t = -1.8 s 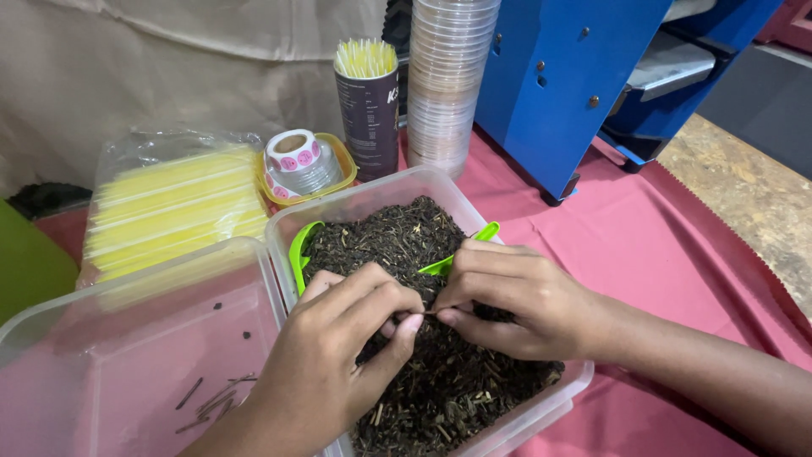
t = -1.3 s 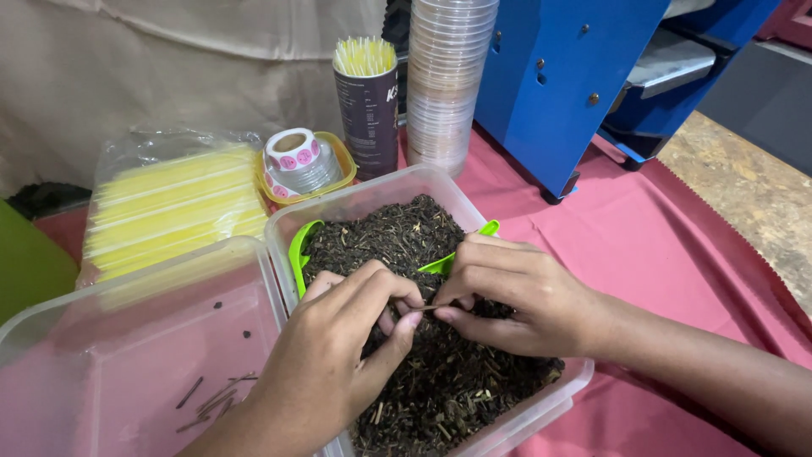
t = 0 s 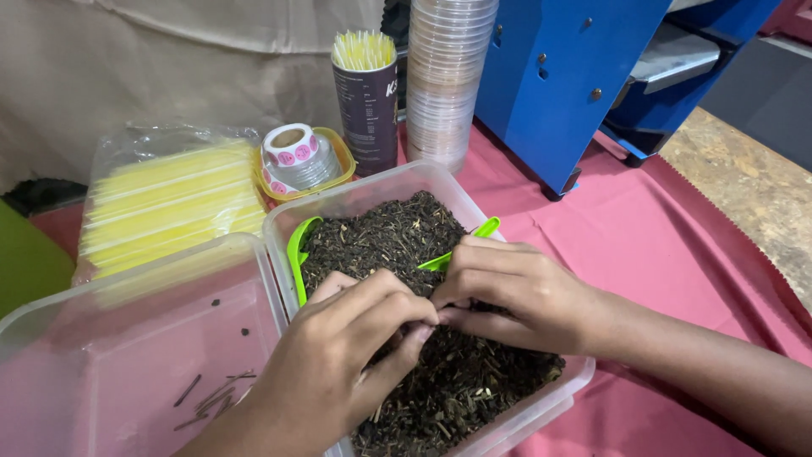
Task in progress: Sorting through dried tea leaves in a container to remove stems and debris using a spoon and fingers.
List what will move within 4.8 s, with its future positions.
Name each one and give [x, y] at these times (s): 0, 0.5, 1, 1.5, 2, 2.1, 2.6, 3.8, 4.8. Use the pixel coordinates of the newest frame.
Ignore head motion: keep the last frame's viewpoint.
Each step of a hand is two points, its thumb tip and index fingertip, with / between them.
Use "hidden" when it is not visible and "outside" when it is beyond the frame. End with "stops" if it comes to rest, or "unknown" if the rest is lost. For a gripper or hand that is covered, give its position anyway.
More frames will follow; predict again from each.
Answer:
thin brown tea stem: [417, 308] [408, 313] [413, 312] [408, 333] [416, 328] [412, 327] [410, 334] [402, 339] [396, 323]
green plastic spoon: [452, 255] [460, 253] [456, 244] [448, 238] [444, 223] [447, 234] [445, 228] [441, 258] [448, 223]
left hand: [430, 331]/[432, 324] [407, 318]/[404, 321] [401, 327]/[400, 336] [392, 345]/[385, 357] [394, 340]/[392, 351] [395, 337]/[389, 351] [394, 340]/[385, 354] [391, 352]/[403, 349] [385, 329]/[397, 326]
right hand: [439, 320]/[433, 306] [469, 263]/[471, 233] [469, 238]/[490, 235] [468, 229]/[470, 235] [469, 214]/[468, 207] [468, 225]/[463, 216] [468, 225]/[462, 213] [452, 257]/[446, 247] [458, 231]/[474, 228]

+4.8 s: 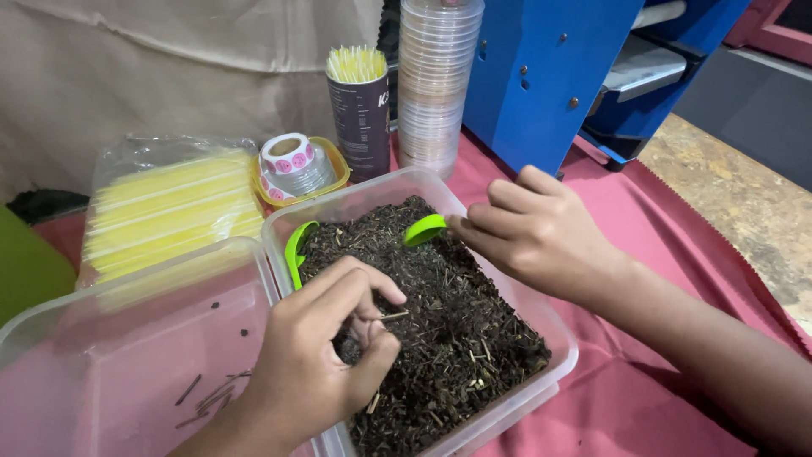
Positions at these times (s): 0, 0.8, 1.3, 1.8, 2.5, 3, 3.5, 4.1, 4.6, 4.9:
thin brown tea stem: [392, 316] [359, 268] [360, 275] [361, 280] [364, 281] stops
green plastic spoon: [439, 223] [449, 282] [427, 254] [479, 300] [441, 236] [452, 309] [457, 236] [448, 226] [445, 247] [453, 257]
left hand: [381, 322]/[393, 319] [347, 280]/[333, 287] [346, 285]/[335, 295] [342, 287]/[331, 299] [343, 286]/[335, 298] [343, 289]/[332, 301] stops
right hand: [449, 231]/[464, 228] [469, 297]/[460, 283] [433, 266]/[438, 256] [514, 320]/[478, 318] [449, 244]/[442, 235] [477, 318]/[448, 309] [454, 258]/[476, 250] [451, 262]/[448, 245] [443, 282]/[469, 273] [442, 293]/[475, 284]

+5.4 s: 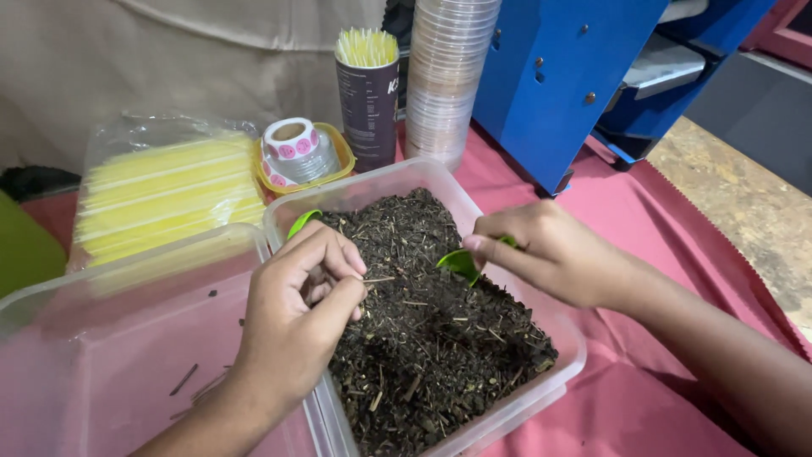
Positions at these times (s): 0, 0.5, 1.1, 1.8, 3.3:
thin brown tea stem: [376, 281] [386, 300] [405, 304] [403, 303] hidden
green plastic spoon: [471, 258] [460, 238] [447, 237] [453, 249] [439, 285]
left hand: [354, 285]/[344, 301] [362, 298]/[346, 311] [384, 314]/[379, 324] [378, 315]/[376, 321] [188, 451]/[163, 439]
right hand: [466, 246]/[469, 265] [450, 242]/[472, 208] [473, 221]/[448, 204] [453, 228]/[425, 200] [211, 435]/[233, 401]

